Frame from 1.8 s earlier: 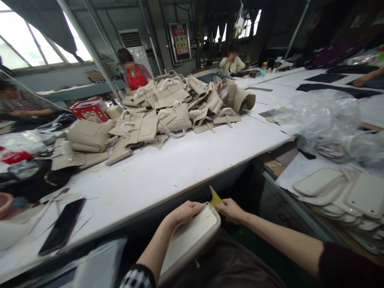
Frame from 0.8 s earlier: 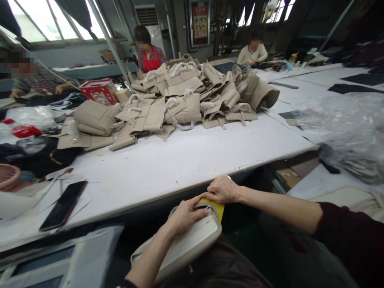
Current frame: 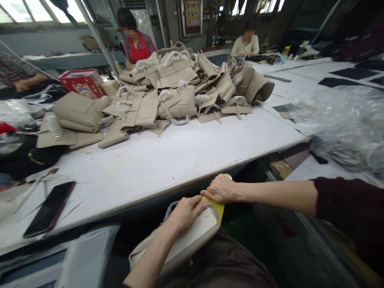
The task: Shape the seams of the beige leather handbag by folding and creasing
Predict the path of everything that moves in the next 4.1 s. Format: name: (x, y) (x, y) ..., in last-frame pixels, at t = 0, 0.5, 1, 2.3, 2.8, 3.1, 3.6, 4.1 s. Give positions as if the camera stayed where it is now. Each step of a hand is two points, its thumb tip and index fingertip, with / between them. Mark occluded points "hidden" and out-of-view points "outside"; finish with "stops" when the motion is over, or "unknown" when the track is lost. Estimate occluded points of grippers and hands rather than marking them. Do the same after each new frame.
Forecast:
beige leather handbag: (182, 241) (179, 243) (184, 237) hidden hidden hidden (164, 248) (171, 240)
yellow creasing tool: (218, 204) (222, 219) (221, 208) (135, 240) (133, 239) (135, 239) (138, 237) (145, 233)
right hand: (202, 194)/(214, 196) (208, 203)/(219, 208) (214, 192)/(224, 203) (104, 261)/(127, 238) (107, 274)/(128, 246) (110, 272)/(131, 244) (110, 266)/(131, 243) (117, 259)/(139, 239)

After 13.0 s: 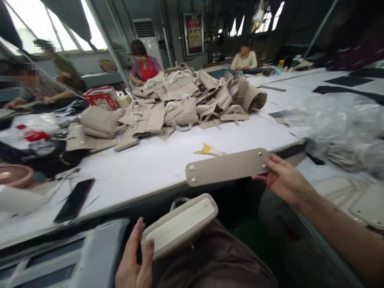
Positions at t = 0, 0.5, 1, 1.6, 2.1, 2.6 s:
beige leather handbag: (179, 227) (176, 218) (177, 223) (181, 220) (178, 224) (178, 224)
beige studded base panel: (227, 167) (183, 231) (179, 220) (181, 218) (178, 224) (178, 224)
left hand: (149, 237)/(140, 221) (147, 252)/(146, 258) (143, 239)/(141, 254) (142, 236)/(139, 253) unknown
right hand: (265, 157)/(261, 156) (214, 204)/(213, 211) (205, 196)/(213, 204) stops

